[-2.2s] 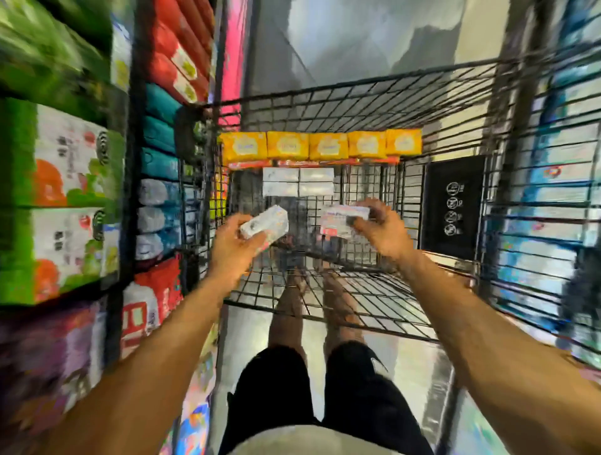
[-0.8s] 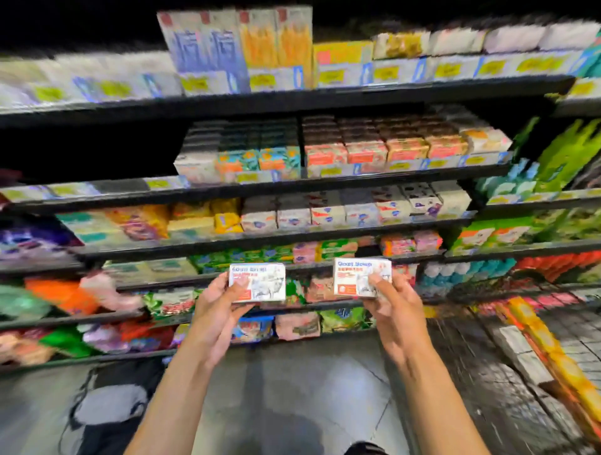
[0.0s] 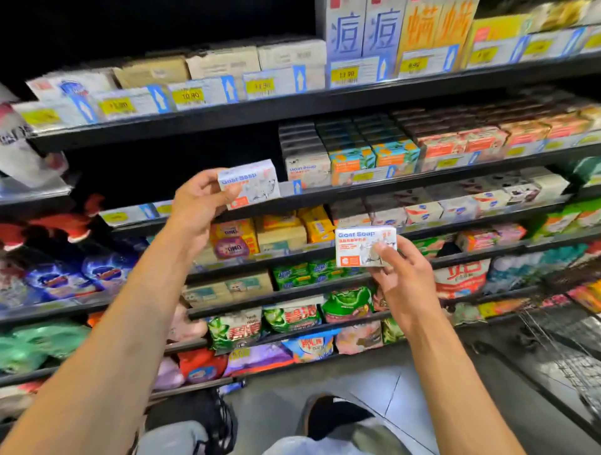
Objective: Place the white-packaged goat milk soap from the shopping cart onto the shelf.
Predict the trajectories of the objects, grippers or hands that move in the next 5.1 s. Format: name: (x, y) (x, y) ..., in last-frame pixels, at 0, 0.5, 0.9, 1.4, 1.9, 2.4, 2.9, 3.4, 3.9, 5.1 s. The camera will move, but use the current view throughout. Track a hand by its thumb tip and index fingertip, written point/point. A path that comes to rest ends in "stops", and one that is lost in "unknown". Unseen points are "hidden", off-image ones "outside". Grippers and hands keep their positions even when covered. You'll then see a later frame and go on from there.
white goat milk soap box: (250, 184) (250, 146) (260, 143) (261, 135) stops
white goat milk soap box: (366, 247) (340, 231) (339, 225) (314, 207) (269, 161) (260, 152) stops
left hand: (239, 192)/(233, 177) (242, 148)/(239, 135) (252, 147)/(247, 136) (263, 152)/(268, 138) (255, 159)/(260, 145) (251, 152)/(250, 139) (253, 150)/(247, 139) (250, 181)/(249, 161) (372, 314)/(375, 279) outside
right hand: (376, 247)/(376, 237) (348, 231)/(350, 223) (346, 225)/(349, 218) (322, 209)/(327, 195) (303, 194)/(306, 177) (296, 215)/(299, 196) (296, 215)/(299, 196) (307, 233)/(307, 205) (428, 335)/(452, 301) outside

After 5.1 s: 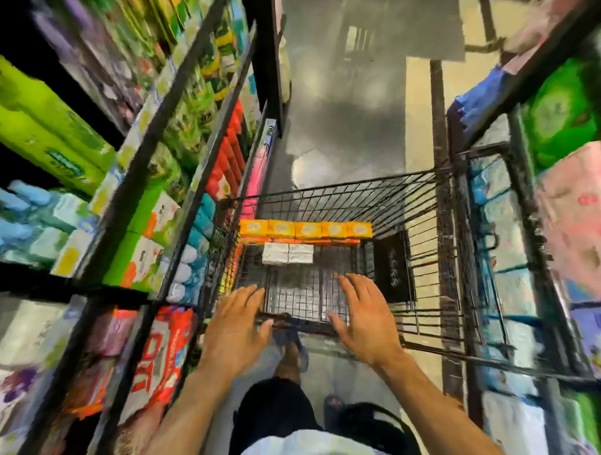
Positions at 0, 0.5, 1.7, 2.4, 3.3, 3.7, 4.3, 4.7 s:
white goat milk soap box: (275, 257) (275, 257) (269, 257) (173, 439) hidden hidden hidden hidden
white goat milk soap box: (300, 258) (300, 258) (317, 257) (264, 329) hidden hidden hidden hidden
left hand: (268, 325)/(260, 299) (273, 268)/(268, 251) (268, 260)/(265, 251) (167, 446)/(165, 422) unknown
right hand: (329, 312)/(343, 279) (302, 268)/(311, 254) (320, 259)/(321, 253) (273, 326)/(263, 320) unknown

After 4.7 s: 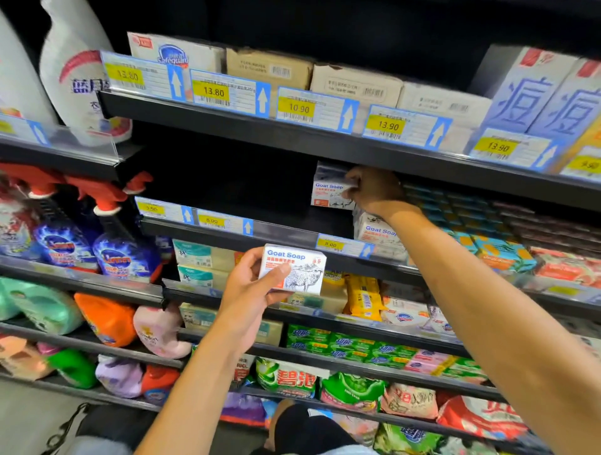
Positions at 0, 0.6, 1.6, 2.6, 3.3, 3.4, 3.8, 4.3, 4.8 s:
white goat milk soap box: (293, 270) (302, 253) (336, 196) (335, 201) stops
left hand: (290, 272)/(280, 257) (298, 252)/(289, 237) (292, 256)/(301, 225) (349, 323)/(351, 279) outside outside outside outside outside
right hand: (343, 193)/(346, 179) (333, 218)/(329, 211) (341, 198)/(346, 180) (439, 298)/(452, 264) outside outside outside outside outside

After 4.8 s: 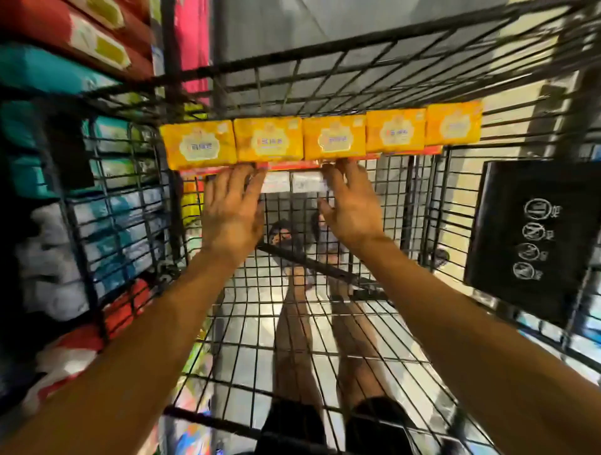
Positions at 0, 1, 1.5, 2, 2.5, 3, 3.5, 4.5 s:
white goat milk soap box: (273, 182) outside outside outside outside outside outside hidden
white goat milk soap box: (310, 182) outside outside outside hidden hidden outside hidden
left hand: (257, 201)/(258, 167) outside outside outside outside outside outside outside
right hand: (324, 203)/(330, 169) outside/(459, 404) outside outside unknown

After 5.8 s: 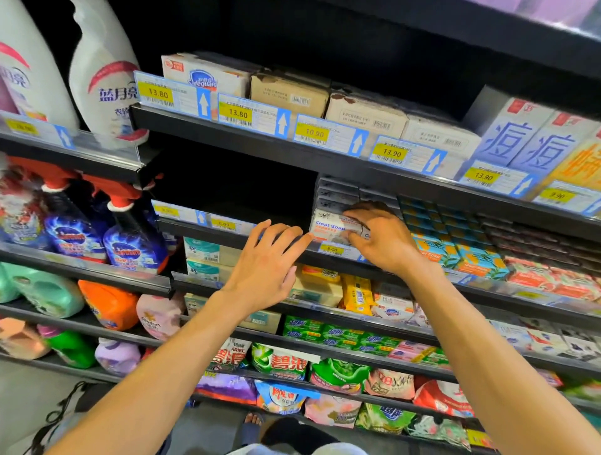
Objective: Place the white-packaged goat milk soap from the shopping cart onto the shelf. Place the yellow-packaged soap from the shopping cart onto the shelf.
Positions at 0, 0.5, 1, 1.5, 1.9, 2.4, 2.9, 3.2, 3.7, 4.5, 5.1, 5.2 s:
left hand: (294, 268)/(305, 233) (298, 259)/(310, 231) (296, 256)/(306, 228) (296, 258)/(305, 229) (317, 286)/(328, 249) (464, 373)/(467, 332) outside outside outside outside outside outside
right hand: (345, 231)/(346, 213) (336, 180)/(344, 172) (332, 190)/(329, 176) (330, 191)/(329, 173) (377, 226)/(378, 199) (545, 388)/(559, 353) outside outside outside outside outside outside

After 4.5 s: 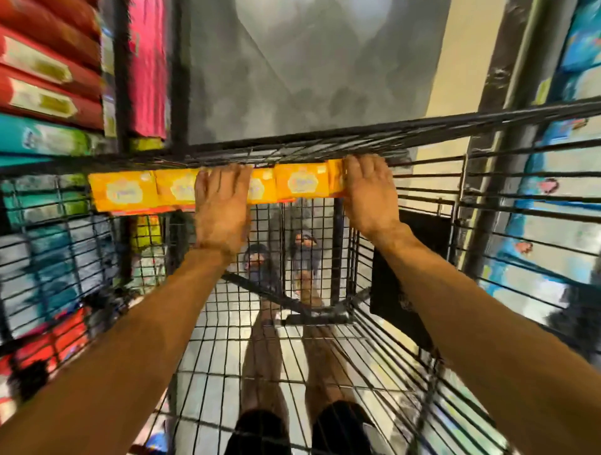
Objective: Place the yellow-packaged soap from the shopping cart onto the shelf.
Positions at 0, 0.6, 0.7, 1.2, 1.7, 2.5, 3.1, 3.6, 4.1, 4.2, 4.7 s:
yellow soap pack: (255, 186) (224, 228) (199, 257) outside outside outside outside outside outside outside outside
yellow soap pack: (340, 176) (343, 200) (344, 225) outside outside hidden hidden outside outside outside outside
left hand: (240, 217)/(243, 170) (226, 259)/(212, 207) (205, 289)/(188, 235) outside outside outside outside outside outside outside outside
right hand: (346, 199)/(350, 166) (348, 235)/(353, 181) (344, 258)/(346, 202) outside/(206, 450) outside unknown

